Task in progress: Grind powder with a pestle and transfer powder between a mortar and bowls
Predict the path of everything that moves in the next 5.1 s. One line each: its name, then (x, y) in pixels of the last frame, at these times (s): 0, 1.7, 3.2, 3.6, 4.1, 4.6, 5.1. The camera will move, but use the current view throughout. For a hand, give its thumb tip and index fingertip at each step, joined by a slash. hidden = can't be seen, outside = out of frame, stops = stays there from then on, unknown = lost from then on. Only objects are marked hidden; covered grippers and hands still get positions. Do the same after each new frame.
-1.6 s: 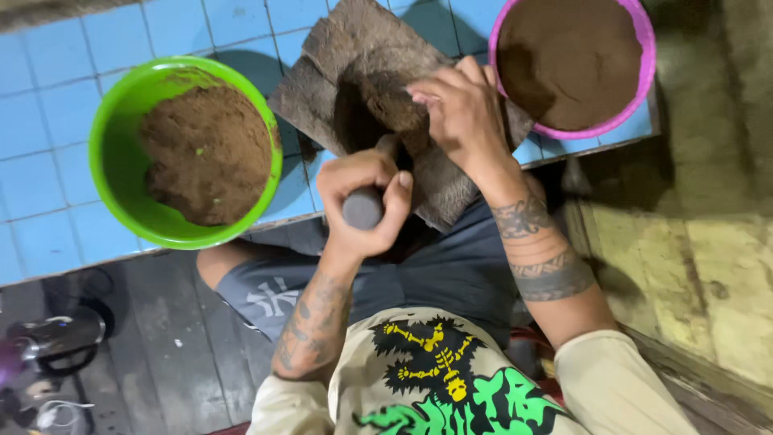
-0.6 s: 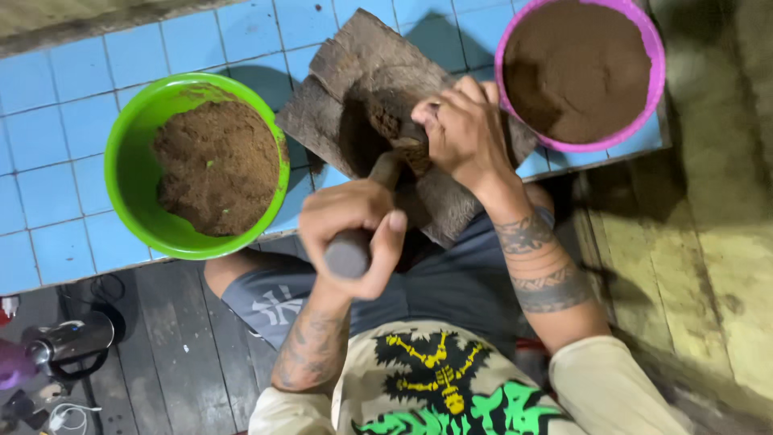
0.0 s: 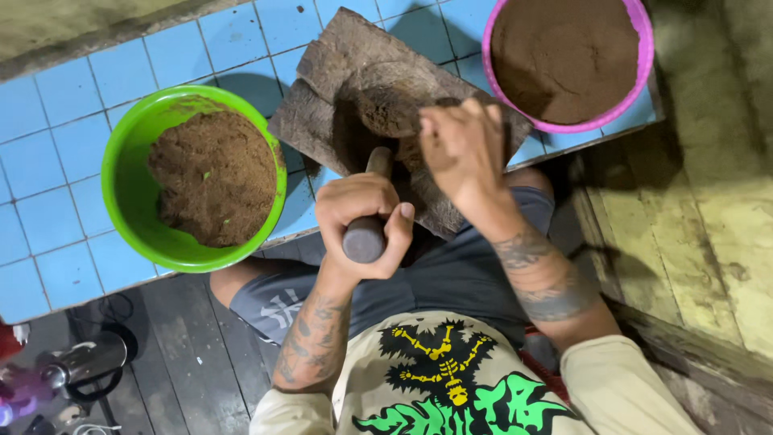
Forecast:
metal spoon: hidden (601, 33) (553, 11) (381, 111) (395, 105) (439, 124) (464, 84)
left hand: (409, 200)/(383, 239) (396, 195)/(376, 224) (394, 192)/(370, 219) (393, 197)/(371, 224) (392, 202)/(371, 228) (395, 201)/(373, 226) (393, 191)/(372, 219)
right hand: (425, 125)/(423, 124) (669, 18)/(669, 28) outside/(544, 6) (372, 107)/(370, 105) (412, 99)/(396, 105) (437, 118)/(437, 116) (477, 59)/(467, 73)

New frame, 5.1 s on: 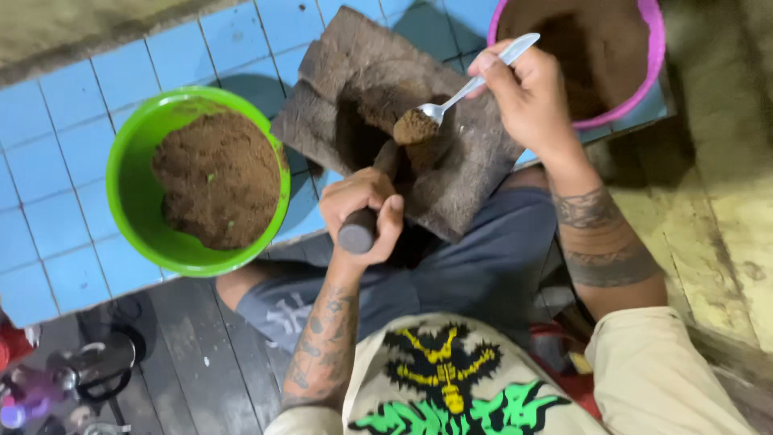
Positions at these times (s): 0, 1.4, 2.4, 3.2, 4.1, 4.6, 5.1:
dark pestle: (376, 182) (394, 179) (372, 183) (371, 191) (368, 190) (384, 191) (385, 189)
metal spoon: (469, 87) (654, 39) (477, 147) (401, 116) (473, 104) (572, 46) (676, 22)
right hand: (482, 61)/(472, 76) (670, 30)/(656, 41) (488, 141)/(485, 145) (407, 105)/(399, 118) (484, 76)/(473, 91) (610, 20)/(597, 20) (708, 3)/(689, 8)

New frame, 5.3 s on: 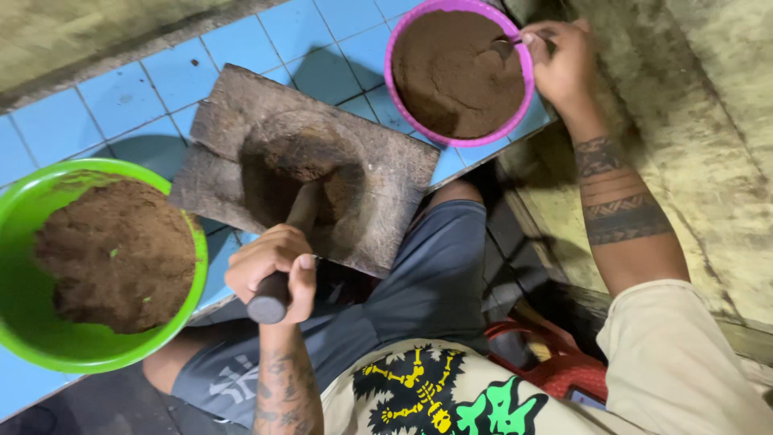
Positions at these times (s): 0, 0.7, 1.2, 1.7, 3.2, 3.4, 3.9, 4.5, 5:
dark pestle: (294, 234) (255, 225) (264, 244) (272, 231) (242, 115) (226, 88) (222, 96) stops
metal spoon: (521, 41) (342, 140) (313, 125) (319, 121) (409, 58) (415, 70) (354, 111) (320, 160) (326, 181)
left hand: (307, 251)/(290, 280) (288, 225)/(270, 262) (282, 240)/(277, 281) (295, 230)/(278, 270) (94, 118)/(116, 148) (89, 92)/(112, 123) (79, 106)/(118, 110) (91, 102)/(135, 116) (125, 93)/(136, 123)
right hand: (532, 32)/(523, 34) (354, 131)/(349, 133) (321, 129)/(316, 133) (326, 125)/(318, 125) (442, 57)/(423, 54) (458, 57)/(436, 63) (362, 85)/(358, 97) (326, 171)/(320, 169) (334, 173)/(327, 184)

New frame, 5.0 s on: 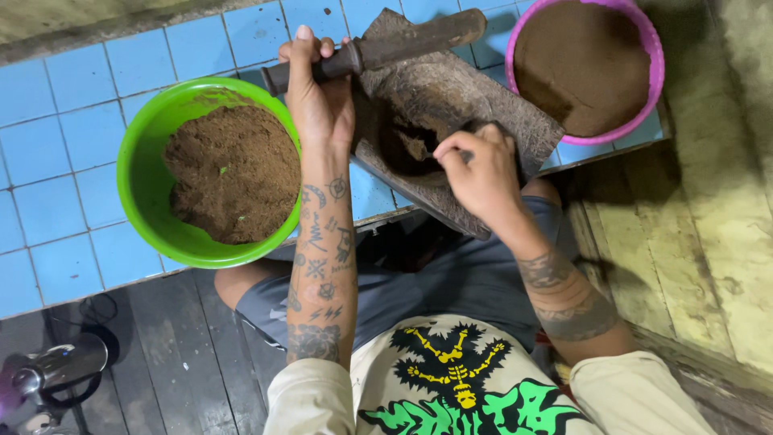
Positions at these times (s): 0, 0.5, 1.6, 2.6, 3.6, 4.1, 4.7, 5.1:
metal spoon: (436, 155) (493, 129) (726, 59) (694, 52) (443, 165) (440, 158) (548, 116) (672, 93)
left hand: (300, 34)/(297, 64) (297, 33)/(301, 64) (271, 34)/(290, 62) (263, 40)/(285, 68) stops
right hand: (447, 148)/(435, 158) (514, 123)/(498, 128) outside/(765, 66) (706, 58)/(697, 46) (452, 173)/(445, 170) (454, 159)/(442, 160) (577, 121)/(554, 120) (705, 107)/(686, 96)

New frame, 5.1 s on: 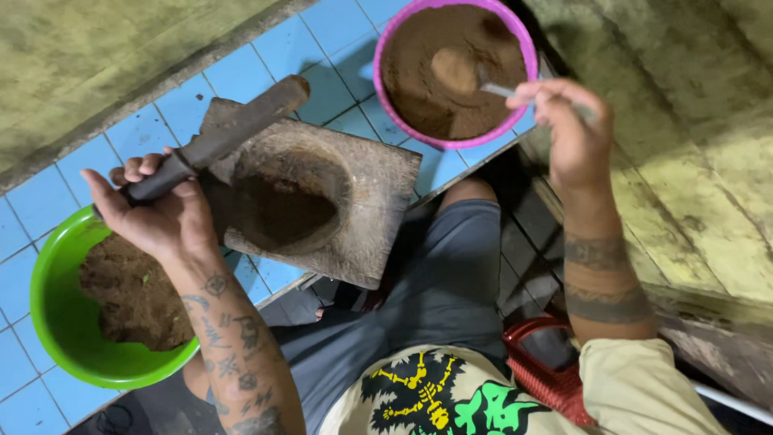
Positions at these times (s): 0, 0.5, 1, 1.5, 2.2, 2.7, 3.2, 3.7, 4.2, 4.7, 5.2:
metal spoon: (508, 93) (531, 81) (515, 69) (325, 215) (297, 216) (308, 186) (321, 225) (330, 216) (356, 182) (436, 131) (520, 54)
right hand: (544, 97)/(521, 93) (546, 86)/(533, 75) (528, 82)/(521, 69) (339, 230)/(340, 223) (299, 247)/(306, 227) (316, 199)/(312, 193) (324, 232)/(321, 228) (338, 208)/(329, 209) (365, 180)/(354, 176) (457, 129)/(440, 120) (532, 51)/(522, 49)

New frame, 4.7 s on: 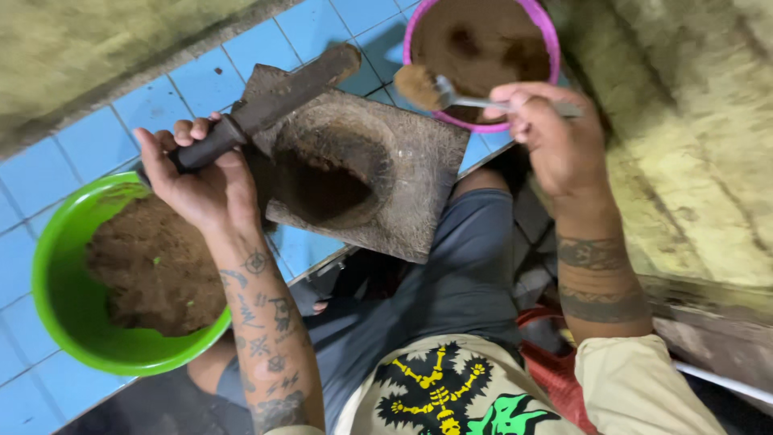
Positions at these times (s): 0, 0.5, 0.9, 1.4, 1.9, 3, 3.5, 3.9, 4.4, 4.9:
dark pestle: (256, 114) (245, 119) (249, 118) (248, 115) (241, 122) (251, 114) (244, 124) (251, 118) stops
metal spoon: (488, 104) (551, 41) (537, 39) (357, 190) (358, 168) (347, 207) (349, 195) (397, 168) (536, 60) (527, 61)
right hand: (510, 102)/(492, 94) (564, 37)/(552, 36) (549, 50)/(536, 40) (364, 195)/(364, 192) (357, 177)/(343, 170) (351, 219)/(352, 225) (366, 194)/(349, 200) (424, 165)/(399, 171) (568, 65)/(542, 59) (538, 76)/(519, 64)

